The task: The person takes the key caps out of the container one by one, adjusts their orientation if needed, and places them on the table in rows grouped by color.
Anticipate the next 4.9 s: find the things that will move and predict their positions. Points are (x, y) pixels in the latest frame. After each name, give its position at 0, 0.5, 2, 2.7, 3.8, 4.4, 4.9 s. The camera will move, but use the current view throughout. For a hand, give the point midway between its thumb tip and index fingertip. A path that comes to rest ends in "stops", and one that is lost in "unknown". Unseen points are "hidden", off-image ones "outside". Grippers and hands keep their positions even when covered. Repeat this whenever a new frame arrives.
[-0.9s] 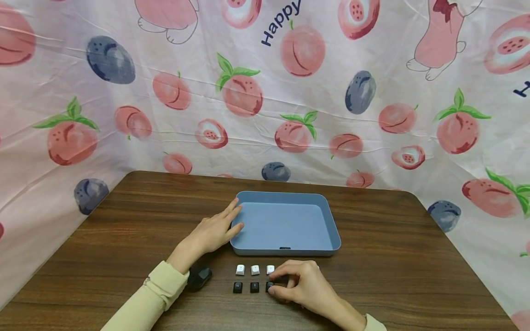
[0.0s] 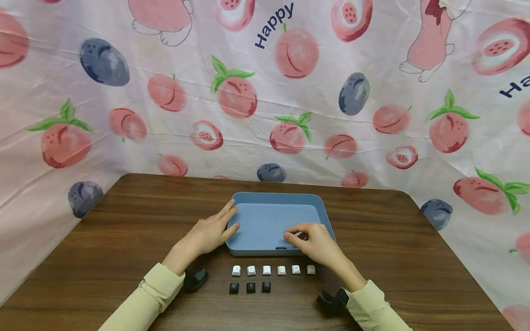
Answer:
wide black keycap: (281, 248) (281, 248) (288, 248) (291, 242) (286, 262) (284, 285) hidden
right hand: (275, 235) (271, 240) (281, 246) (282, 242) (275, 264) (272, 283) unknown

